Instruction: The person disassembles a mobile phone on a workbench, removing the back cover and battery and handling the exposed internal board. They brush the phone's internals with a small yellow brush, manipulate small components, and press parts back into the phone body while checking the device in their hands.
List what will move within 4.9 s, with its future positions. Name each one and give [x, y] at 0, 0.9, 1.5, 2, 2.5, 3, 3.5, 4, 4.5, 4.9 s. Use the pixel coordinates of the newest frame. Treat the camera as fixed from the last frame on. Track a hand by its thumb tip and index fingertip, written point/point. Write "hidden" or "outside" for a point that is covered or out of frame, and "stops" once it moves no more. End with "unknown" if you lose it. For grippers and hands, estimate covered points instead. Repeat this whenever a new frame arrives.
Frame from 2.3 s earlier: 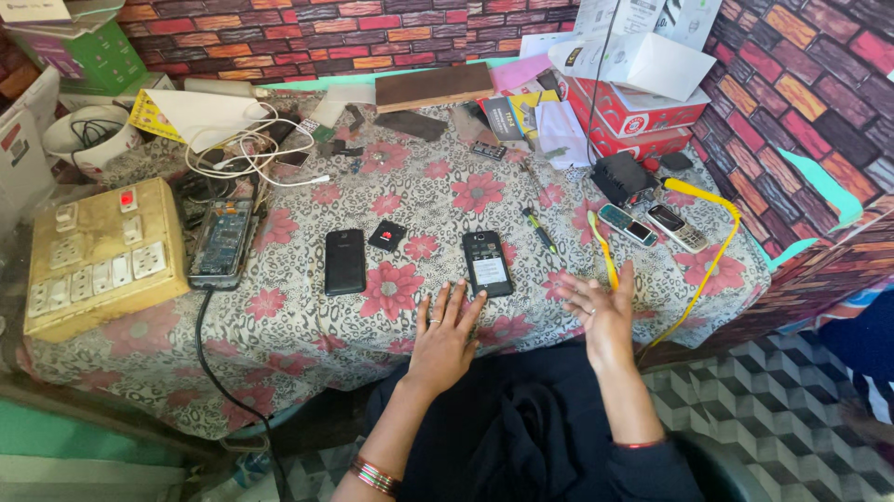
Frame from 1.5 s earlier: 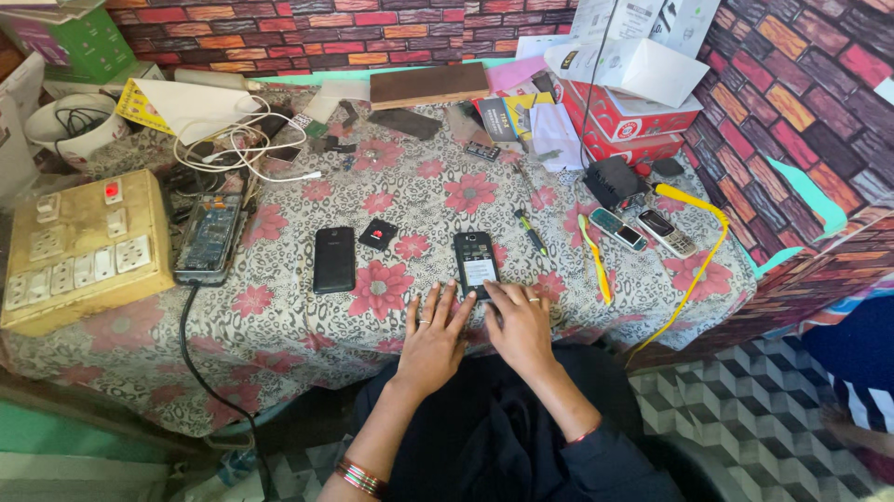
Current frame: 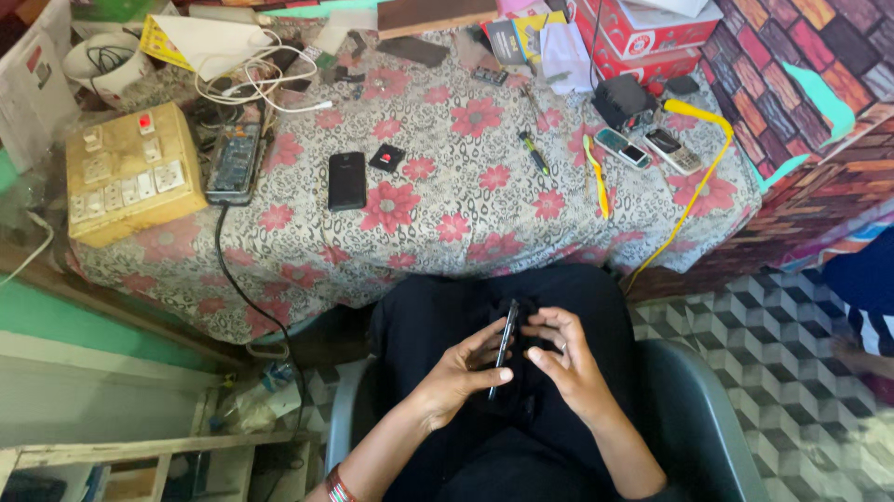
black smartphone with open back: [503, 349] [537, 385] [536, 371] [533, 372] [521, 346] [515, 352] [501, 344] [485, 345] [495, 351] [497, 355]
left hand: [508, 379]/[504, 323] [544, 437]/[532, 362] [546, 425]/[529, 351] [539, 426]/[524, 350] [538, 388]/[515, 320] [531, 391]/[509, 324] [514, 385]/[496, 322] [501, 374]/[485, 331] [511, 379]/[493, 338] [509, 388]/[499, 343]
right hand: [532, 354]/[539, 315] [560, 383]/[554, 348] [565, 374]/[555, 339] [560, 371]/[544, 340] [546, 339]/[528, 308] [535, 344]/[516, 314] [520, 363]/[516, 308] [507, 404]/[503, 339] [511, 416]/[514, 337] [510, 407]/[505, 337]

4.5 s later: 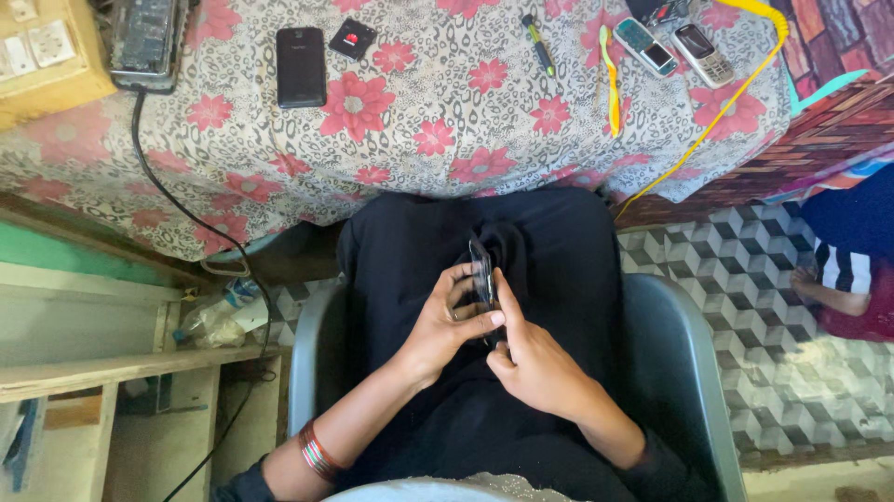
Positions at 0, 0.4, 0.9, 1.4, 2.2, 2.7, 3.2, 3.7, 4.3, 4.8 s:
black smartphone with open back: [483, 286] [486, 290] [490, 293] [489, 299] [495, 302] [492, 299] [497, 303] [499, 307] [496, 306] [488, 328]
left hand: [500, 318]/[481, 269] [497, 327]/[487, 275] [501, 324]/[488, 284] [498, 323]/[487, 287] [505, 335]/[491, 291] [495, 328]/[493, 284] [498, 340]/[502, 284] [495, 352]/[502, 290] [497, 349]/[494, 283] [471, 335]/[512, 297]
right hand: [496, 354]/[505, 270] [496, 346]/[496, 271] [497, 342]/[499, 270] [497, 348]/[497, 271] [501, 354]/[511, 273] [491, 354]/[503, 272] [494, 356]/[502, 281] [509, 321]/[508, 263] [502, 321]/[506, 260] [526, 291]/[513, 260]

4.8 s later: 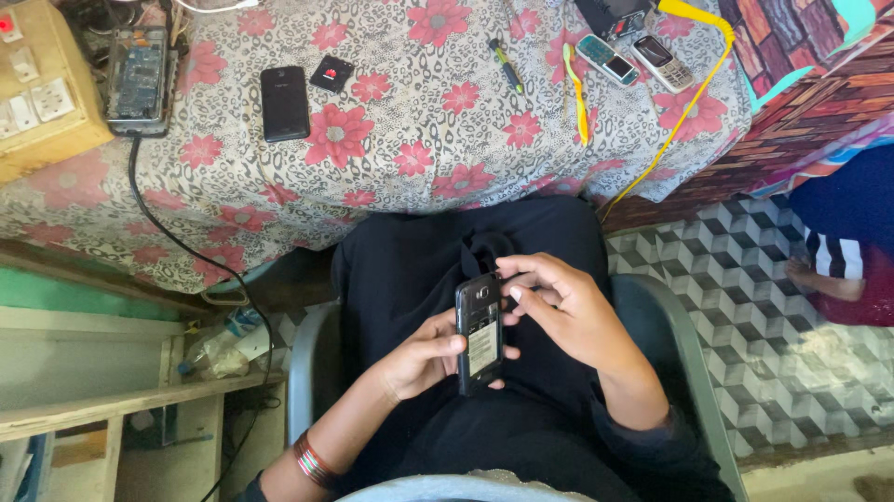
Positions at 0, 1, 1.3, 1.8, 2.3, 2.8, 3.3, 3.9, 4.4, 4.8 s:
black smartphone with open back: [479, 332] [467, 327] [468, 325] [468, 322] [465, 318] [453, 267] [435, 154] [429, 118] [430, 103] [430, 103]
small green and black screwdriver: [506, 67] [506, 67] [506, 67] [506, 67] [506, 67] [506, 67] [494, 48] [488, 38] [469, 39] [465, 43]
left hand: [462, 339]/[502, 301] [433, 300]/[498, 302] [433, 298]/[497, 304] [435, 292]/[491, 308] [431, 289]/[492, 309] [424, 260]/[474, 266] [407, 150]/[449, 154] [426, 156]/[418, 158] [421, 149]/[433, 121] [424, 149]/[433, 124]
right hand: [514, 293]/[499, 264] [516, 293]/[499, 268] [518, 293]/[503, 270] [503, 315]/[496, 267] [489, 325]/[486, 261] [520, 177]/[522, 146] [492, 72]/[498, 45] [480, 73]/[507, 31] [463, 71]/[489, 35] [460, 74]/[482, 39]

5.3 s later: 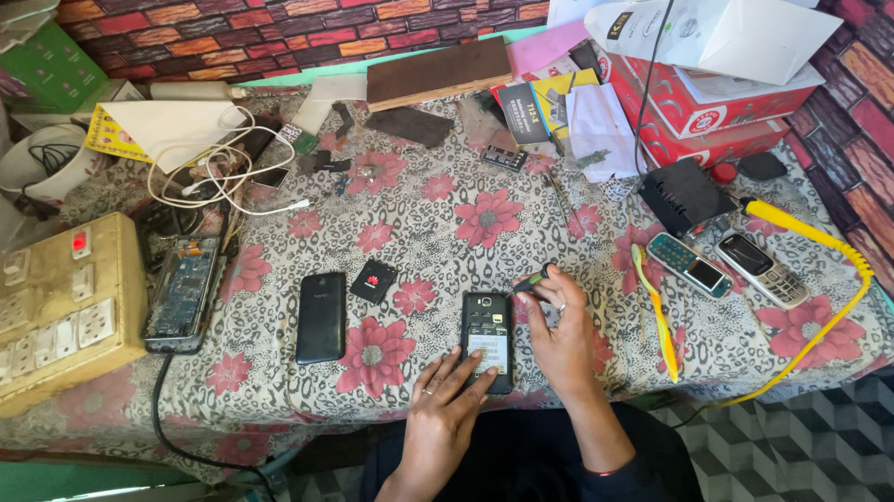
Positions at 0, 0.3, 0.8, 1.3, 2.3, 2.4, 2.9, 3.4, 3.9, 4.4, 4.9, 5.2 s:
small green and black screwdriver: [532, 280] [534, 280] [534, 280] [538, 277] [526, 280] [526, 280] [533, 279] [526, 258] [515, 268] stops
right hand: [525, 298]/[553, 268] [527, 298]/[554, 269] [522, 299]/[552, 268] [529, 296]/[562, 262] [516, 297]/[542, 270] [517, 295]/[543, 265] [520, 294]/[553, 262] [522, 280]/[537, 228] [516, 285]/[526, 241] [515, 290]/[526, 247] [500, 285]/[533, 249] [507, 282]/[539, 251]

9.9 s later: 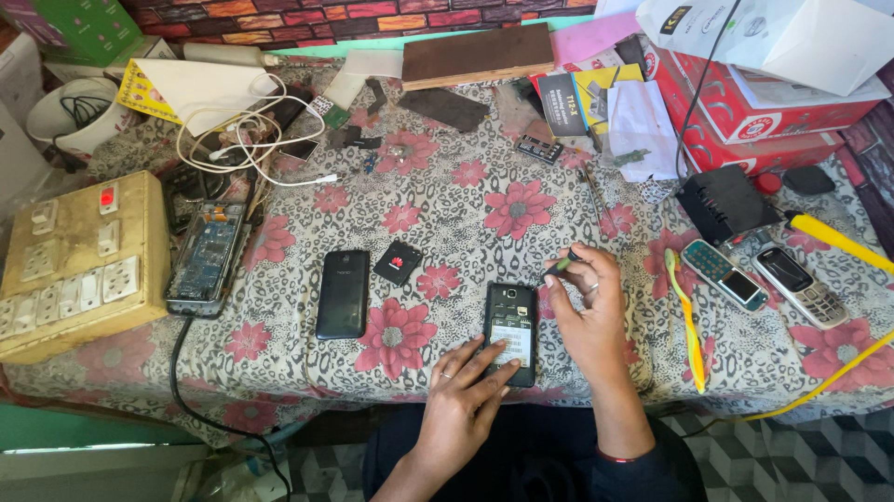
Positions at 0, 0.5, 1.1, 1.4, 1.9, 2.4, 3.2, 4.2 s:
small green and black screwdriver: [559, 266] [564, 264] [567, 266] [556, 267] [592, 254] [585, 294] [547, 298] [515, 324]
left hand: [503, 392]/[517, 363] [503, 392]/[517, 364] [506, 394]/[519, 365] [504, 393]/[518, 365] [504, 393]/[518, 365] [505, 392]/[505, 365] [496, 378]/[498, 340] [498, 381]/[480, 309]
right hand: [549, 282]/[577, 248] [553, 277]/[586, 247] [548, 290]/[541, 278] [534, 291]/[538, 289] [568, 274]/[568, 268] [561, 315]/[556, 292] [532, 386]/[525, 294] [514, 384]/[517, 353]

